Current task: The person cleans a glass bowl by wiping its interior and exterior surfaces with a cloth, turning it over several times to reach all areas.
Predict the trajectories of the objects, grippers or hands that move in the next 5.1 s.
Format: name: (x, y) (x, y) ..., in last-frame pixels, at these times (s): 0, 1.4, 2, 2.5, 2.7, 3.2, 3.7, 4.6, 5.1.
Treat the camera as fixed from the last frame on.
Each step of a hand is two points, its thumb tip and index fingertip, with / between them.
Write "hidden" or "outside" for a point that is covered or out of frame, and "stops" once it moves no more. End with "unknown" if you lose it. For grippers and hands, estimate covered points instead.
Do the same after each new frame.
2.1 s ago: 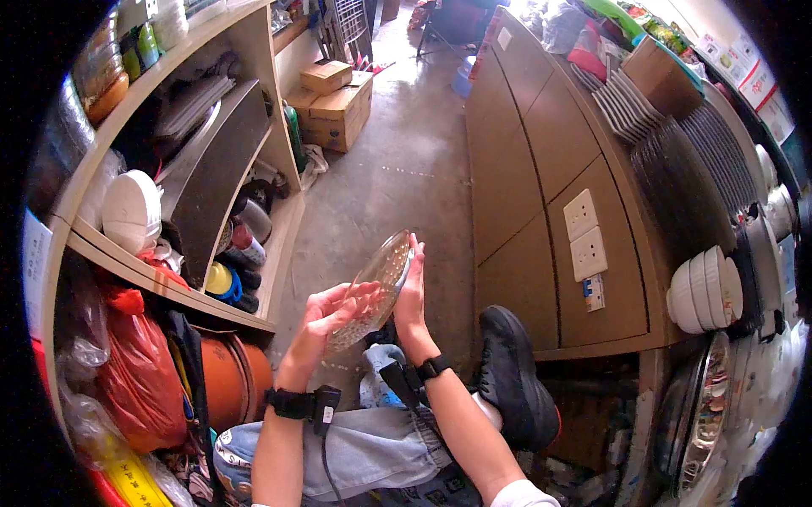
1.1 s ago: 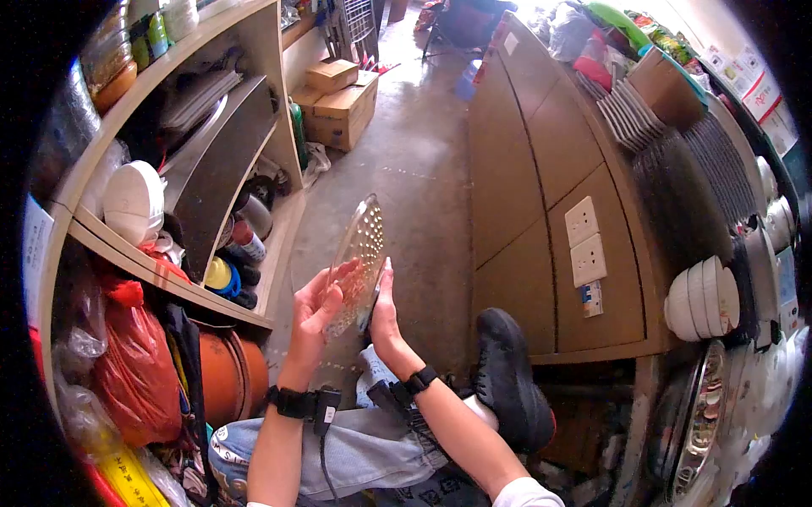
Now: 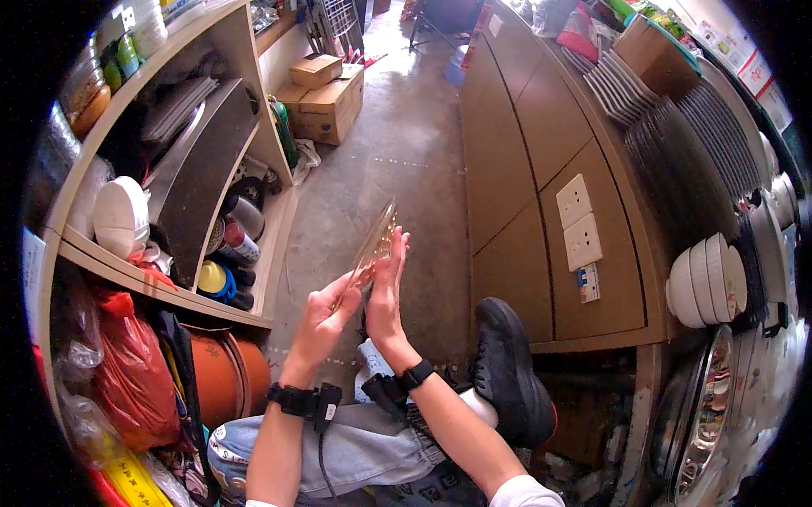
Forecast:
clear dimpled glass bowl: (365, 259) (343, 245) (365, 265) (369, 278) (365, 276) (343, 259) (350, 250) (373, 255) (379, 266)
light blue-green cloth: hidden (354, 309) hidden hidden hidden (369, 301) (357, 302) (375, 295) (391, 288)
left hand: (357, 284)/(365, 262) (316, 273)/(333, 248) (356, 281)/(366, 265) (348, 281)/(366, 268) (334, 276)/(362, 267) (304, 265)/(333, 247) (335, 271)/(344, 248) (363, 280)/(373, 259) (349, 280)/(373, 263)
right hand: (385, 257)/(400, 226) (367, 257)/(366, 237) (390, 249)/(397, 225) (411, 247)/(410, 228) (413, 247)/(411, 231) (395, 254)/(387, 243) (379, 253)/(352, 244) (393, 249)/(406, 225) (428, 240)/(421, 221)

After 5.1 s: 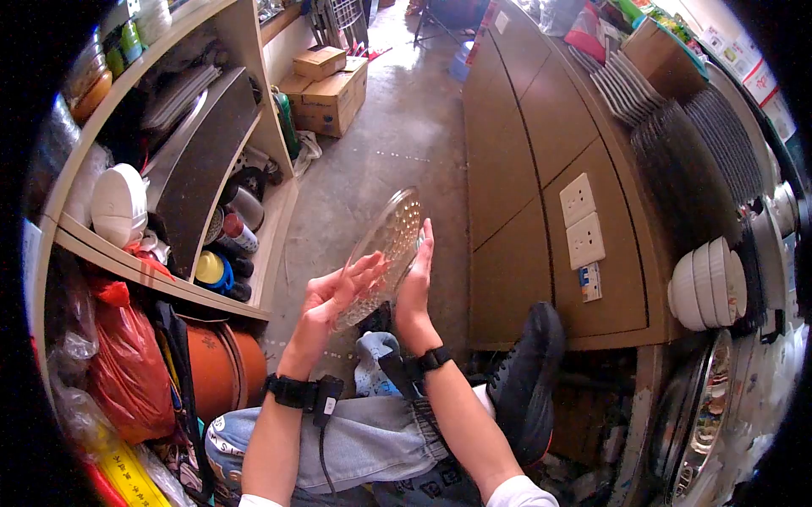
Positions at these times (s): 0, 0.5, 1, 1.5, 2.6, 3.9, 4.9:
clear dimpled glass bowl: (381, 259) (363, 247) (351, 241) (355, 233) (306, 242) (353, 250) (343, 245)
light blue-green cloth: (392, 282) (406, 276) (403, 279) (411, 278) (335, 292) (346, 291) (360, 277)
left hand: (351, 273)/(375, 256) (311, 272)/(346, 243) (275, 258)/(314, 225) (281, 241)/(290, 220) (274, 253)/(300, 239) (303, 259)/(328, 230) (288, 253)/(315, 230)
right hand: (431, 234)/(424, 214) (431, 236)/(415, 225) (422, 243)/(401, 239) (441, 235)/(417, 255) (317, 287)/(332, 281) (357, 249)/(361, 231) (354, 272)/(370, 244)

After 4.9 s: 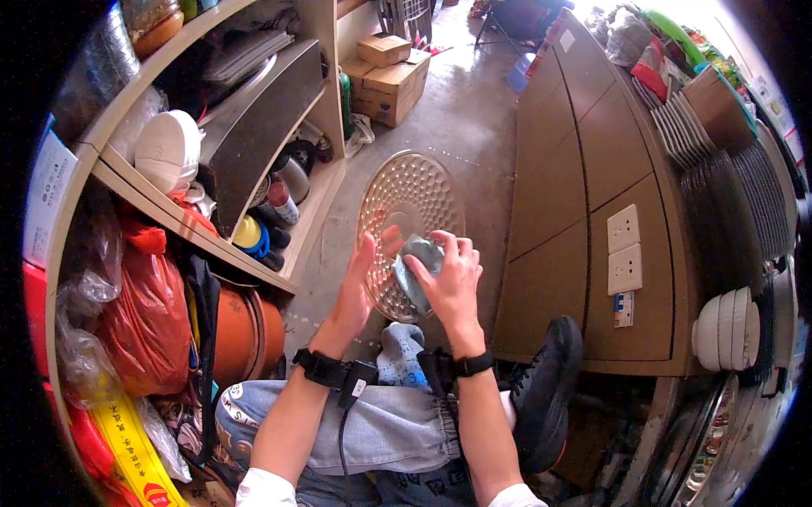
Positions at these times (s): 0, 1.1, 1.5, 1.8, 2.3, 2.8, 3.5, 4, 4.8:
clear dimpled glass bowl: (411, 232) (408, 231) (413, 231) (421, 237) (437, 249) (444, 259) (440, 268) (437, 272) (425, 251)
light blue-green cloth: (416, 266) (412, 256) (426, 249) (433, 245) (463, 235) (465, 233) (463, 233) (465, 235) (400, 245)
left hand: (357, 230)/(381, 212) (377, 254)/(376, 212) (368, 248)/(382, 214) (381, 254)/(388, 215) (401, 261)/(412, 223) (421, 276)/(426, 231) (434, 280)/(425, 236) (435, 285)/(426, 237) (380, 242)/(404, 231)
right hand: (412, 260)/(432, 236) (385, 275)/(395, 245) (416, 266)/(423, 232) (420, 256)/(440, 226) (451, 242)/(470, 212) (445, 238)/(484, 211) (436, 245)/(481, 214) (449, 240)/(472, 221) (409, 265)/(394, 226)

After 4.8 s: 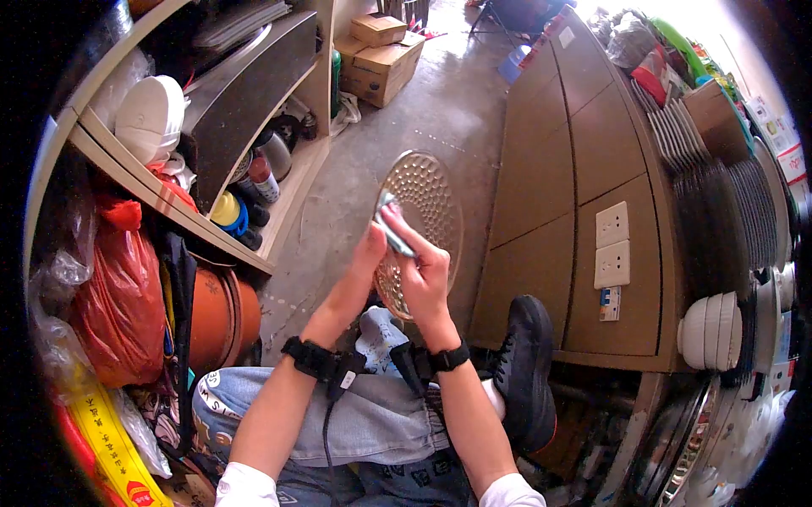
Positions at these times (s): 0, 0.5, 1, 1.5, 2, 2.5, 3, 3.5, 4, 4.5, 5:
clear dimpled glass bowl: (417, 233) (367, 200) (333, 193) (365, 197) (422, 220) (423, 224) (383, 210) (386, 214) (414, 223) (396, 224) (400, 223)
light blue-green cloth: (392, 226) (353, 251) (354, 247) (381, 226) (406, 223) (408, 223) (372, 236) (385, 237) (411, 217) (383, 232) (397, 225)
left hand: (372, 222)/(395, 212) (305, 204)/(353, 196) (283, 210)/(297, 186) (324, 218)/(337, 184) (397, 248)/(388, 195) (390, 238)/(394, 201) (320, 209)/(364, 194) (338, 219)/(366, 199) (362, 221)/(388, 204) (331, 209)/(372, 196) (346, 214)/(383, 204)
right hand: (401, 247)/(388, 205) (378, 282)/(340, 248) (369, 266)/(343, 235) (373, 249)/(380, 212) (394, 242)/(417, 203) (404, 242)/(421, 194) (388, 257)/(371, 228) (391, 251)/(384, 232) (406, 242)/(411, 200) (389, 254)/(375, 218) (399, 247)/(391, 214)

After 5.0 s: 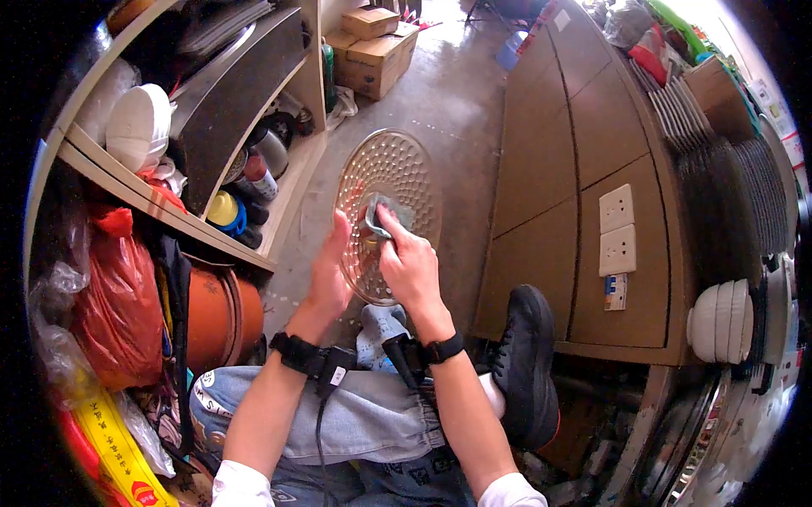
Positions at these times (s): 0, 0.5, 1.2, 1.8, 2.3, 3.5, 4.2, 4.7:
clear dimpled glass bowl: (387, 214) (374, 207) (392, 209) (416, 239) (411, 236) (327, 185) (377, 198) (419, 218)
light blue-green cloth: (387, 217) (368, 224) (399, 207) (438, 202) (414, 197) (352, 234) (406, 217) (440, 209)
left hand: (330, 207)/(370, 195) (309, 202)/(352, 182) (343, 219)/(367, 186) (389, 240)/(399, 208) (389, 232)/(392, 199) (283, 209)/(294, 179) (326, 215)/(347, 180) (381, 250)/(387, 188)
right hand: (390, 239)/(381, 205) (377, 244)/(358, 212) (390, 232)/(398, 192) (436, 204)/(460, 177) (402, 218)/(425, 174) (355, 258)/(339, 222) (376, 230)/(396, 200) (412, 214)/(449, 191)

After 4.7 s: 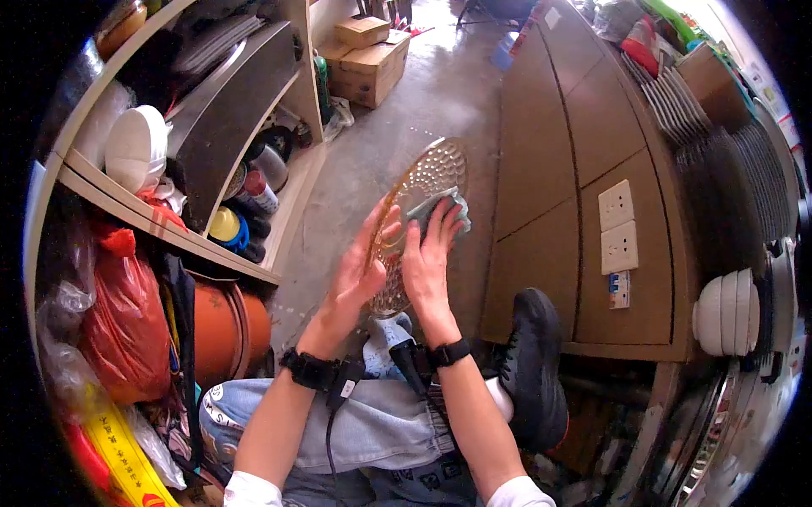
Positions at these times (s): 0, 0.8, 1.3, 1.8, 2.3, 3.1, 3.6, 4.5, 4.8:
clear dimpled glass bowl: (415, 227) (426, 248) (405, 229) (374, 208) (391, 212) (383, 209) (384, 209) (378, 207) (372, 204)
light blue-green cloth: (438, 215) (452, 202) (378, 223) (359, 262) (378, 254) (373, 253) (374, 252) (369, 250) (365, 247)
left hand: (378, 261)/(383, 198) (424, 283)/(411, 214) (381, 243)/(385, 211) (310, 217)/(341, 189) (326, 220)/(355, 187) (311, 214)/(348, 183) unknown
right hand: (410, 222)/(446, 197) (436, 210)/(463, 182) (388, 237)/(381, 200) (378, 257)/(349, 251) (427, 217)/(469, 192) (451, 209)/(451, 210) (451, 208)/(443, 213) (450, 206)/(439, 215) (449, 205)/(432, 209)

